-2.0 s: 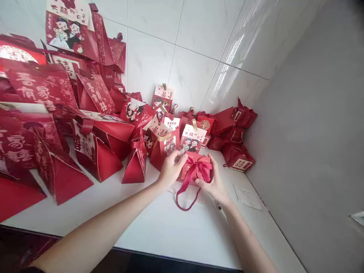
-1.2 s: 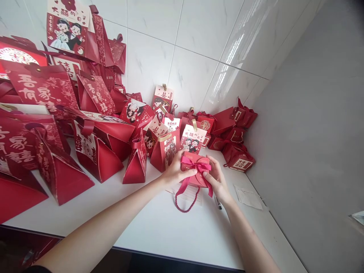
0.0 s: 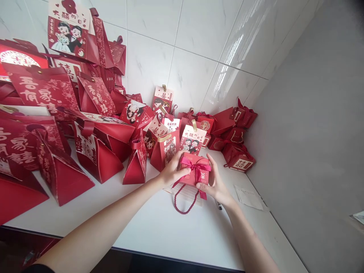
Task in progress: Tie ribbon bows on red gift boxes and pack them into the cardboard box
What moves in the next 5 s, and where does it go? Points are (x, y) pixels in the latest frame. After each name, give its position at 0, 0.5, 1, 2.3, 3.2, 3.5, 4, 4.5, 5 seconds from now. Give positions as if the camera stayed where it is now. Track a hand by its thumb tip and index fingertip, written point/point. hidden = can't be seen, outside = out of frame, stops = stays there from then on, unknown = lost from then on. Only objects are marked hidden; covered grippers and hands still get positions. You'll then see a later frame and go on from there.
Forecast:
left hand: (190, 169)/(190, 154) (191, 169)/(190, 152) (191, 176)/(190, 149) (189, 163)/(186, 157) (187, 158)/(184, 161) (195, 168)/(193, 169) (200, 181)/(204, 186) (193, 163)/(193, 165) (188, 157)/(188, 159)
right hand: (197, 183)/(207, 153) (194, 185)/(210, 153) (194, 190)/(209, 155) (193, 186)/(215, 154) (192, 186)/(212, 154) (191, 185)/(213, 154) (193, 183)/(221, 156) (190, 186)/(214, 156) (208, 179)/(207, 168)

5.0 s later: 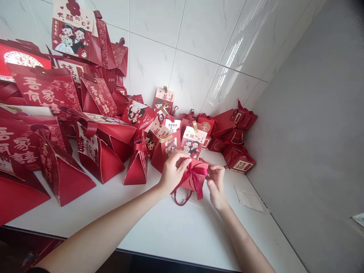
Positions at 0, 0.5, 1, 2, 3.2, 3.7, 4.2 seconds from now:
left hand: (189, 158)/(189, 160) (188, 157)/(189, 158) (186, 155)/(185, 156) (192, 166)/(186, 159) (185, 155)/(181, 159) stops
right hand: (209, 180)/(208, 169) (202, 172)/(204, 181) (204, 172)/(206, 181) (203, 169)/(204, 178) (202, 170)/(204, 176) (205, 168)/(206, 176) (206, 169)/(208, 176)

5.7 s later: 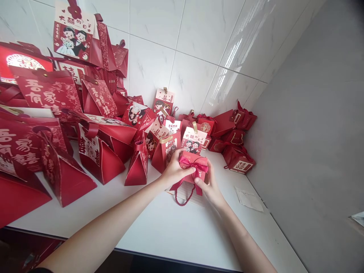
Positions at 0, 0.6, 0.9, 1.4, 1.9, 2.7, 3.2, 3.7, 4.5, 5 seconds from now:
red gift box with ribbon bow: (193, 167) (194, 167) (193, 167) (194, 168) (193, 168) (194, 168) (203, 167) stops
left hand: (195, 168)/(186, 150) (194, 166)/(187, 151) (194, 165)/(186, 150) (193, 165)/(186, 151) (186, 156)/(187, 150) (187, 158)/(184, 161) (202, 180)/(204, 183) stops
right hand: (196, 177)/(203, 157) (194, 178)/(203, 157) (193, 180)/(205, 156) (189, 183)/(206, 156) (189, 183)/(205, 156) (189, 182)/(205, 157) (193, 181)/(220, 158) stops

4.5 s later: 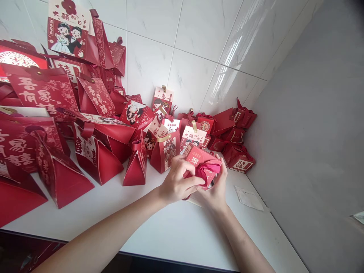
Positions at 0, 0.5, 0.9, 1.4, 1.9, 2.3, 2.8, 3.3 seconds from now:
red gift box with ribbon bow: (202, 166) (202, 166) (202, 167) (202, 166) (197, 171) (208, 171) (202, 171) (208, 163)
left hand: (202, 181)/(203, 183) (203, 181)/(203, 183) (204, 182)/(202, 183) (205, 185)/(204, 184) (183, 153)/(182, 155) (192, 157)/(195, 153) (192, 156)/(195, 153) (188, 157)/(190, 146)
right hand: (192, 183)/(221, 158) (192, 183)/(221, 158) (192, 183)/(221, 159) (193, 183)/(223, 159) (206, 171)/(206, 159) (218, 166)/(197, 162) (217, 163)/(195, 161) (216, 175)/(226, 156)

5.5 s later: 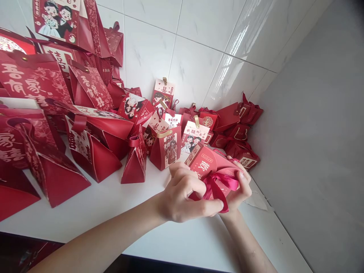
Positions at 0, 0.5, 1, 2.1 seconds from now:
red gift box with ribbon bow: (212, 174) (211, 174) (211, 174) (205, 170)
left hand: (213, 197)/(218, 209) (212, 198)/(219, 207) (216, 196)/(219, 203) (191, 152)/(198, 151)

